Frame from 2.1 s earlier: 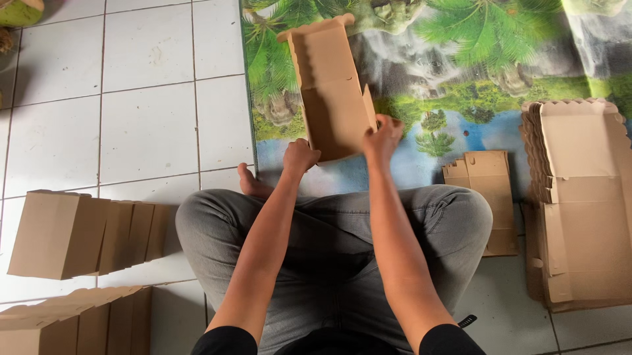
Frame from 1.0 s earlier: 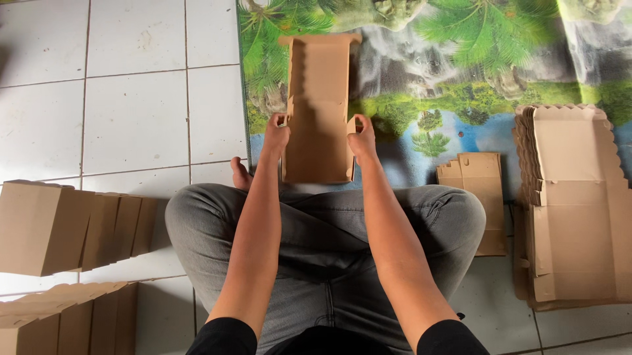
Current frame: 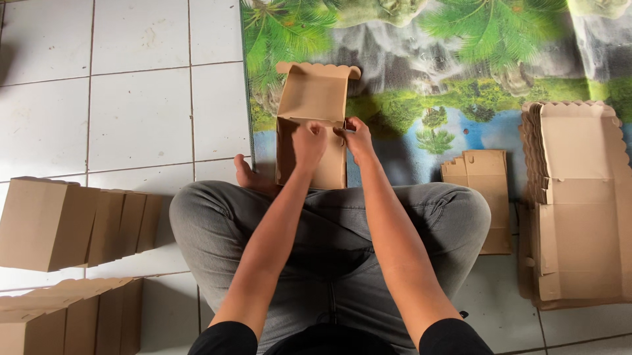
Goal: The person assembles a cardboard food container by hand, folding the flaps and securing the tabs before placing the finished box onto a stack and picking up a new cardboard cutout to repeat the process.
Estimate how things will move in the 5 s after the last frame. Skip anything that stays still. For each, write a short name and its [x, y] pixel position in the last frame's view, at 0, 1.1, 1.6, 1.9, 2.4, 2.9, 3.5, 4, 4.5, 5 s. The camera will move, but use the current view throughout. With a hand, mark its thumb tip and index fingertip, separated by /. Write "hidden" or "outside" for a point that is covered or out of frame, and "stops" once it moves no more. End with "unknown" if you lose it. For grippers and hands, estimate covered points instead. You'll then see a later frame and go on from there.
brown cardboard food box with scalloped lid: [313, 122] [317, 120] [317, 119] [317, 121] [316, 121] [317, 120] [344, 110] [356, 112] stops
left hand: [322, 130]/[323, 131] [344, 125]/[344, 129] [342, 126]/[345, 126] [346, 128]/[346, 129] [349, 128]/[347, 130] [343, 131]/[347, 131] [318, 137]/[313, 125] [320, 135]/[317, 136] [325, 129]/[322, 134] [320, 133]/[321, 139]
right hand: [330, 128]/[336, 124] [348, 131]/[355, 128] [345, 129]/[355, 126] [346, 131]/[356, 127] [349, 128]/[352, 127] [345, 129]/[350, 126] [345, 115]/[349, 115] [332, 127]/[332, 123] [330, 125]/[328, 122] [323, 130]/[323, 127]

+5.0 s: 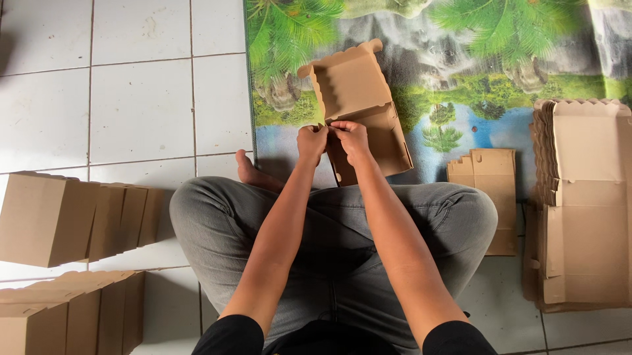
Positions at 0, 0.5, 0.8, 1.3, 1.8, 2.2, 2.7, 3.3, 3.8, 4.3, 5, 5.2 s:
brown cardboard food box with scalloped lid: [358, 110] [360, 111] [360, 111] [360, 112] [350, 84] [305, 82] [309, 82] [306, 77] stops
left hand: [325, 130]/[325, 137] [332, 126]/[326, 126] [322, 125]/[328, 131] [328, 133]/[324, 137] [314, 100]/[305, 91] [295, 103]/[295, 97] [351, 129]/[325, 130] [329, 134]/[320, 128] [342, 140]/[328, 133] stops
right hand: [327, 128]/[328, 124] [339, 132]/[339, 130] [346, 129]/[348, 127] [393, 117]/[395, 114] [347, 115]/[363, 107] [342, 144]/[341, 149] [357, 151]/[354, 138] [353, 132]/[353, 130] [345, 130]/[344, 126] stops

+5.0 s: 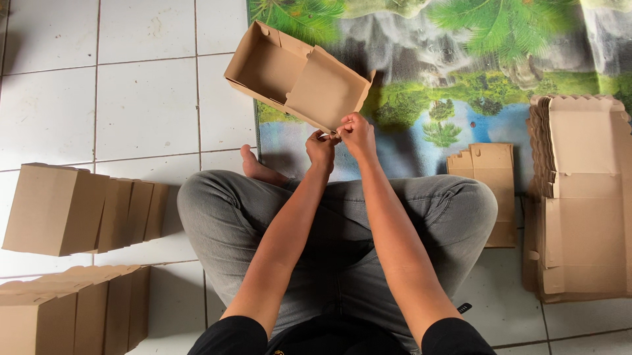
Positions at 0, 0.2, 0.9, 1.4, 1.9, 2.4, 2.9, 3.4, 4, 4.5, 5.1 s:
left hand: [340, 137]/[327, 130] [337, 134]/[326, 130] [336, 143]/[327, 133] [335, 131]/[328, 133] [326, 132]/[320, 131] [293, 139]/[286, 126] [339, 156]/[331, 141] [344, 150]/[342, 144] [344, 155]/[340, 143] [329, 138]/[330, 137] [328, 136]/[330, 133]
right hand: [340, 131]/[342, 123] [339, 131]/[341, 124] [341, 136]/[338, 132] [342, 133]/[337, 123] [336, 135]/[336, 127] [349, 120]/[366, 110] [339, 135]/[340, 133] [343, 129]/[343, 129] [343, 132]/[343, 132] [334, 132]/[338, 133] [329, 136]/[335, 134]

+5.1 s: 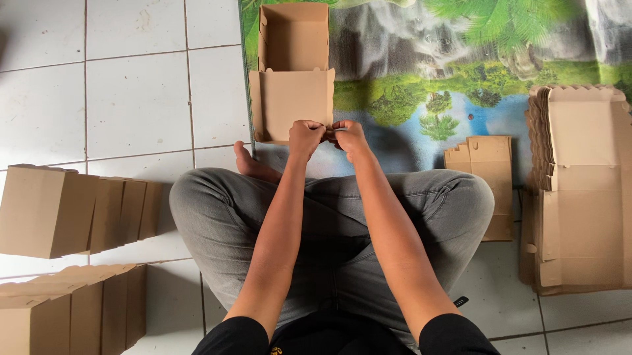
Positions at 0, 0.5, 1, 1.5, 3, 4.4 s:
brown cardboard food box with scalloped lid: [293, 73] [294, 74] [293, 73] [293, 71] [294, 72] [278, 87]
left hand: [322, 131]/[324, 127] [327, 136]/[328, 128] [328, 136]/[326, 128] [325, 133]/[326, 124] [333, 128]/[330, 126] [237, 78]/[219, 60]
right hand: [324, 130]/[330, 128] [331, 134]/[338, 129] [328, 134]/[329, 130] [331, 131]/[330, 124] [329, 124]/[330, 123] [334, 109]/[346, 101]

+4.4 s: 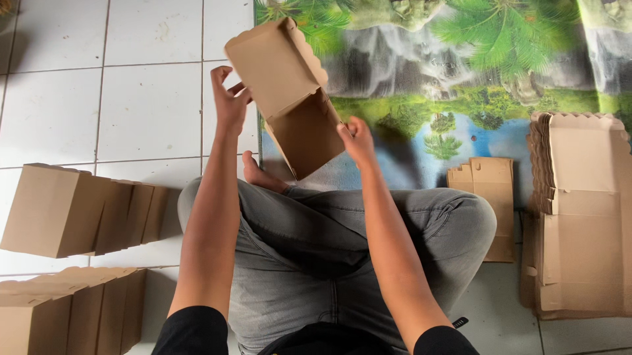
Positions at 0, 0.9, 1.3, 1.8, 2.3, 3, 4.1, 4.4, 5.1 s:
brown cardboard food box with scalloped lid: [287, 101] [327, 123] [329, 139] [323, 126] [318, 118] [315, 122] [320, 134] stops
left hand: [249, 91]/[233, 73] [279, 113]/[286, 100] [279, 130]/[297, 113] [303, 128]/[283, 117] [292, 134]/[272, 135] [291, 146]/[276, 143] [293, 163]/[282, 113] [293, 161]/[282, 104] [295, 163]/[284, 142]
right hand: [340, 124]/[351, 117] [366, 111]/[365, 109] [367, 122]/[368, 116] [360, 119]/[363, 123] [350, 136]/[357, 133] [342, 141]/[356, 137] [352, 154]/[351, 108] [352, 148]/[352, 100] [351, 151]/[354, 147]

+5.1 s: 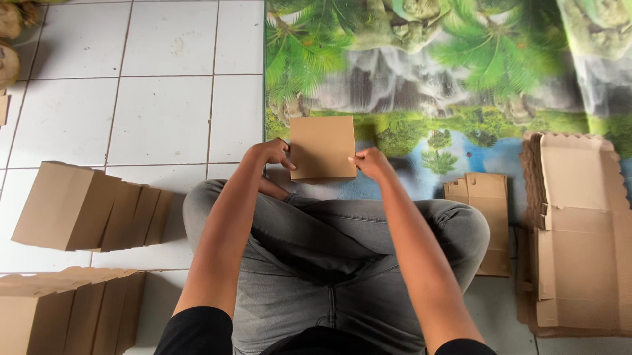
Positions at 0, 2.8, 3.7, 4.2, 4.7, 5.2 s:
brown cardboard food box with scalloped lid: [323, 148] outside outside hidden hidden hidden
left hand: [298, 171]/[287, 151] outside outside unknown
right hand: [351, 161]/[354, 157] [331, 265]/[317, 248] [67, 305]/[37, 291] [157, 299]/[141, 291] [407, 231]/[404, 216] [451, 238]/[475, 222]

